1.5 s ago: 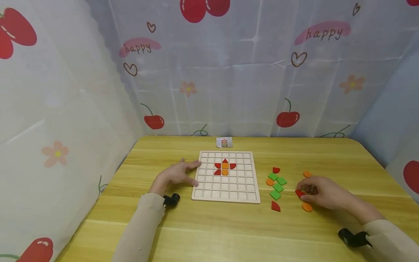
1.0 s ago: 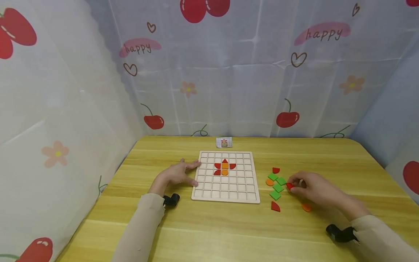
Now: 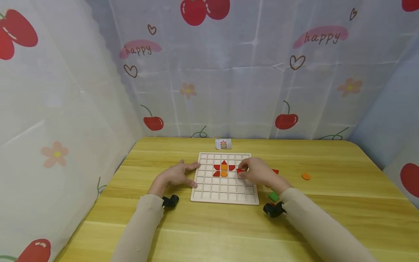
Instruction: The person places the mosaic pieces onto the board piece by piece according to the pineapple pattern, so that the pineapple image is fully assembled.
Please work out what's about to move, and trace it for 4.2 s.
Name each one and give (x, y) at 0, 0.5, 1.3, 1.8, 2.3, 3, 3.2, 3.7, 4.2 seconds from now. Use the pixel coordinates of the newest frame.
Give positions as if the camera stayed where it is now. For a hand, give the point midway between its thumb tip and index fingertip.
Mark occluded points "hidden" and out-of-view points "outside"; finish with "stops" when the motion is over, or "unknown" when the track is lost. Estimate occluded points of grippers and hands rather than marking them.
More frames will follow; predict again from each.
red quarter-circle piece: (240, 171) (231, 174) stops
right hand: (241, 173) (234, 175) (233, 174) (235, 173) (259, 171) (283, 184) (286, 186) (289, 186) (295, 190)

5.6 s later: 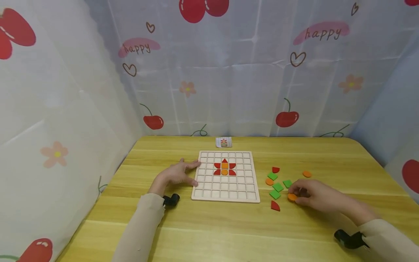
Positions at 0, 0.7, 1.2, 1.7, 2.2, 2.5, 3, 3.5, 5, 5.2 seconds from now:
green square piece: (287, 183) (287, 183) (287, 183) (287, 183) (287, 183) (287, 183) (288, 183) (289, 183) (232, 175) (226, 177)
orange round piece: (293, 197) (241, 179) (220, 178) (216, 178) stops
right hand: (293, 198) (243, 181) (222, 180) (219, 179) (223, 179) (239, 178) (273, 181) (291, 184) (236, 176) (231, 178)

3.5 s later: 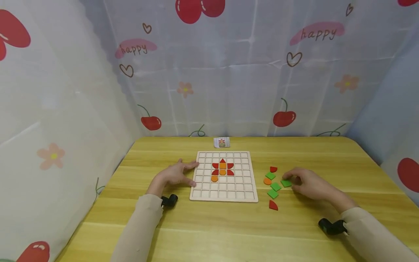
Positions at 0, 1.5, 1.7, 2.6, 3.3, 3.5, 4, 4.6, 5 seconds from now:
green square piece: (286, 183) (230, 175) (224, 177) stops
orange round piece: (304, 173) (304, 173) (304, 173) (304, 173) (304, 173) (304, 173) (304, 173) (304, 174) (280, 170)
right hand: (289, 183) (234, 176) (229, 178) (234, 178) (278, 171) (289, 171) (306, 173) (305, 173) (290, 169)

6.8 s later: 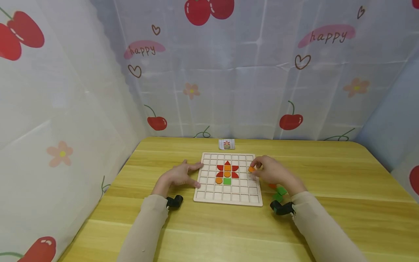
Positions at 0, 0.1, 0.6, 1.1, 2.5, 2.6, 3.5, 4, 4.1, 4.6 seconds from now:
orange round piece: (251, 170) (246, 172) (237, 180) stops
green square piece: hidden hidden hidden hidden (278, 178) (275, 177) (226, 182) (218, 188) stops
right hand: (254, 172) (250, 174) (240, 181) (242, 180) (279, 177) (276, 177) (229, 183) (221, 190) (221, 191) (244, 184)

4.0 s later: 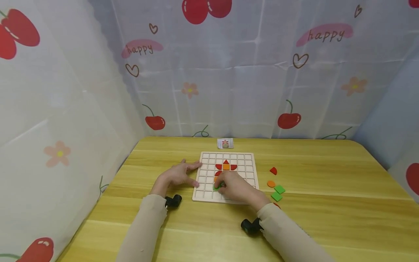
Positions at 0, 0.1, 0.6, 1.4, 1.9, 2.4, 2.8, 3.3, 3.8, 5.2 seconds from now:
orange round piece: (271, 184) (271, 184) hidden hidden (285, 181) (282, 178) (259, 176) (234, 182) (227, 187) (226, 188)
right hand: (220, 189) (220, 190) (243, 183) (279, 179) (287, 181) (283, 180) (260, 178) (237, 184) (229, 188) (269, 189)

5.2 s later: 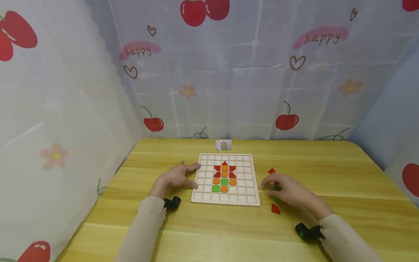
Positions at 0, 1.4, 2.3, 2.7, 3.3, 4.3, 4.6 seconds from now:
green square piece: (277, 188) (248, 185) (234, 190) stops
right hand: (267, 190) (249, 186) (236, 191) (237, 191) (257, 198) (272, 213) (272, 212)

